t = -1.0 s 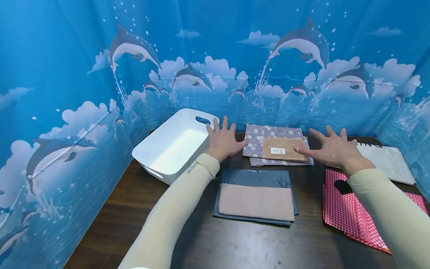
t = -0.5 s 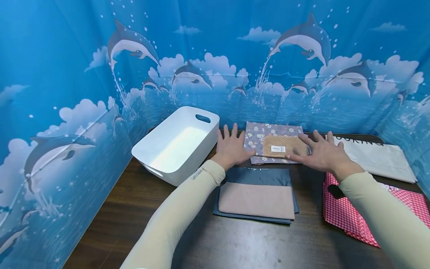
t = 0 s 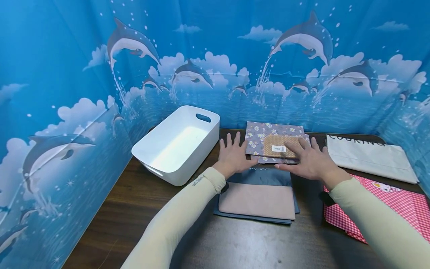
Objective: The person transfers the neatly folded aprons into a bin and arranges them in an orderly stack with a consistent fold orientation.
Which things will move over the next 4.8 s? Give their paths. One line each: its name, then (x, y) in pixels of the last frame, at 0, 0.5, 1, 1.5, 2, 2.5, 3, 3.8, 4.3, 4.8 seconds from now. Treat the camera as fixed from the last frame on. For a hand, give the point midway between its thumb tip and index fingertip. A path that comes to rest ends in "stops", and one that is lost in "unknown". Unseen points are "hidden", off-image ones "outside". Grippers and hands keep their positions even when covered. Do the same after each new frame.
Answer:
folded blue-gray and pink apron: (257, 194) (257, 194) (257, 194) (258, 194) (258, 193) (258, 193) (259, 194) (259, 200) (259, 201) (261, 205)
left hand: (247, 149) (249, 163) (247, 169) (246, 169) (247, 170) (247, 170) (243, 174) (239, 182) (239, 183) (243, 189)
right hand: (277, 153) (264, 165) (263, 175) (264, 178) (263, 179) (264, 178) (263, 177) (269, 181) (271, 196) (269, 191)

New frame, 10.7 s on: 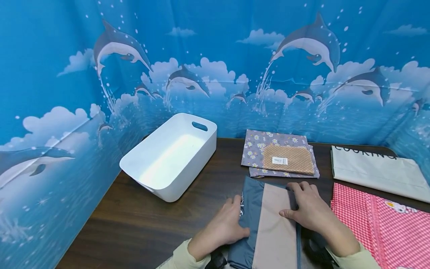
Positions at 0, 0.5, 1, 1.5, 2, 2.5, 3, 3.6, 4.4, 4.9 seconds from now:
folded blue-gray and pink apron: (268, 223) (268, 224) (267, 222) (268, 219) (266, 216) (263, 209) (261, 204) (259, 200) (263, 192) (264, 190)
left hand: (240, 212) (241, 213) (241, 212) (240, 208) (240, 205) (239, 199) (235, 195) (233, 187) (240, 194) (238, 191)
right hand: (279, 197) (289, 207) (282, 211) (277, 207) (274, 202) (271, 197) (269, 194) (272, 190) (269, 186) (270, 184)

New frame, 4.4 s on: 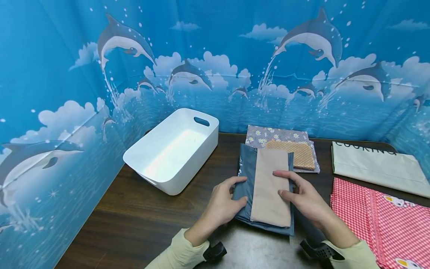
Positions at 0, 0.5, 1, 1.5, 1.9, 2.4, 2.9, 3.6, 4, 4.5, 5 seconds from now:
folded blue-gray and pink apron: (265, 187) (266, 185) (264, 162) (260, 152) (247, 146) (219, 144) (205, 147) (204, 149) (203, 149) (201, 147) (200, 147)
left hand: (242, 188) (240, 185) (235, 157) (232, 147) (219, 142) (190, 140) (177, 143) (175, 147) (174, 153) (166, 147) (167, 150)
right hand: (270, 181) (272, 179) (271, 156) (270, 145) (256, 139) (230, 141) (216, 145) (215, 149) (215, 150) (212, 152) (218, 139)

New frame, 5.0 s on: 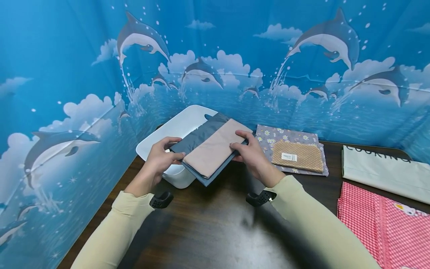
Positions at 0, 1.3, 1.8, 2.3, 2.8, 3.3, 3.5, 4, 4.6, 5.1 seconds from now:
folded blue-gray and pink apron: (210, 144) (209, 144) (199, 129) (194, 122) (182, 124) (177, 125) (177, 129) (192, 148) stops
left hand: (179, 146) (172, 145) (163, 128) (154, 121) (139, 122) (135, 123) (131, 126) (142, 132) (183, 136) (228, 137)
right hand: (228, 137) (231, 138) (224, 122) (216, 116) (205, 115) (202, 115) (204, 113) (223, 121) (251, 134) (271, 140)

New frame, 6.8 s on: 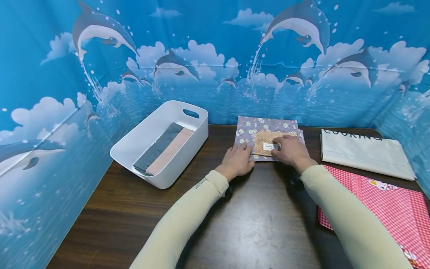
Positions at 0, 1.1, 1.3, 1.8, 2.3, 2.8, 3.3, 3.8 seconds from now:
folded purple floral apron: (268, 138) (258, 154) (255, 158) (254, 159) (252, 163) (255, 165) (255, 170) (255, 170)
left hand: (248, 152) (246, 180) (243, 183) (237, 167) (238, 180) (233, 172) (233, 188) (225, 168)
right hand: (268, 145) (260, 162) (259, 165) (259, 166) (266, 161) (266, 161) (265, 157) (275, 155)

